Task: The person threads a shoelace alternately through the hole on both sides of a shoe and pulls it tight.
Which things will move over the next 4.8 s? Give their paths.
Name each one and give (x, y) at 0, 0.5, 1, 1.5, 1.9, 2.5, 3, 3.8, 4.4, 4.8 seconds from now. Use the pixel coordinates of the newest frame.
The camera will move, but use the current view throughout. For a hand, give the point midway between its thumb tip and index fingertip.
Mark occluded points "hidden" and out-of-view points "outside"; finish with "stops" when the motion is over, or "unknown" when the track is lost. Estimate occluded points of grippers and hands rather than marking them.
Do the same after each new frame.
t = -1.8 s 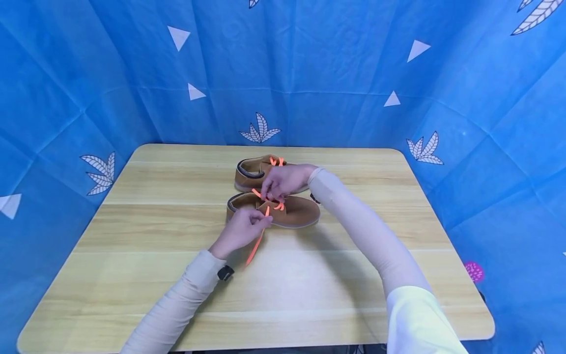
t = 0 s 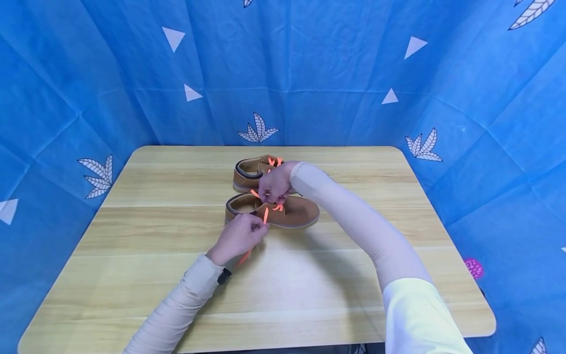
left hand: (263, 232) (262, 225) (255, 231) (253, 221) (254, 225) (255, 235) (247, 236) (225, 247) (227, 200) (259, 192)
right hand: (269, 203) (265, 204) (268, 203) (266, 204) (266, 205) (267, 195) (291, 214) (273, 195) (241, 174) (254, 153)

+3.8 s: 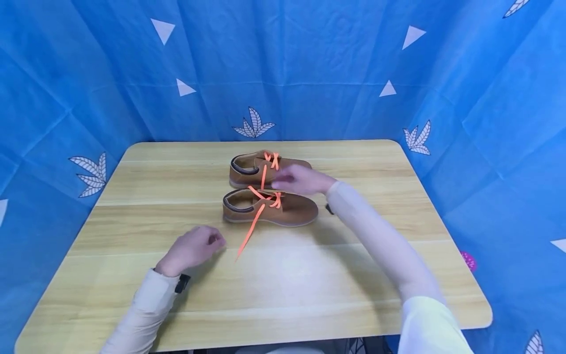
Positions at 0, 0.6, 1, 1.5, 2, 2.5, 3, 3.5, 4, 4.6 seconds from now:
left hand: (223, 244) (224, 197) (256, 188) (261, 189) (261, 189) (261, 189) (263, 184) (260, 180) (247, 161) (229, 141)
right hand: (270, 191) (238, 170) (250, 148) (267, 178) (268, 196) (265, 193) (263, 193) (285, 198) (288, 207) (289, 206)

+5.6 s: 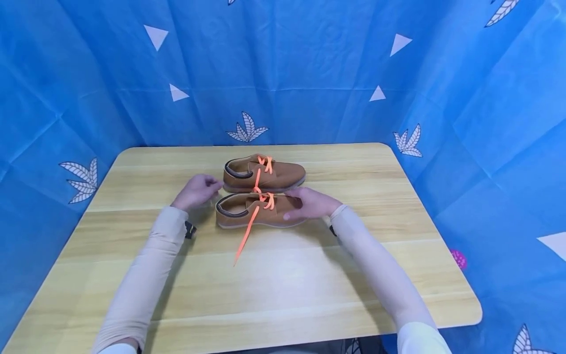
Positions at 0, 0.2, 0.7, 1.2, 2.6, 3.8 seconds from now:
left hand: (219, 185) (230, 188) (233, 207) (230, 213) (220, 194) (210, 200)
right hand: (279, 202) (266, 189) (250, 190) (283, 204) (312, 186) (312, 199)

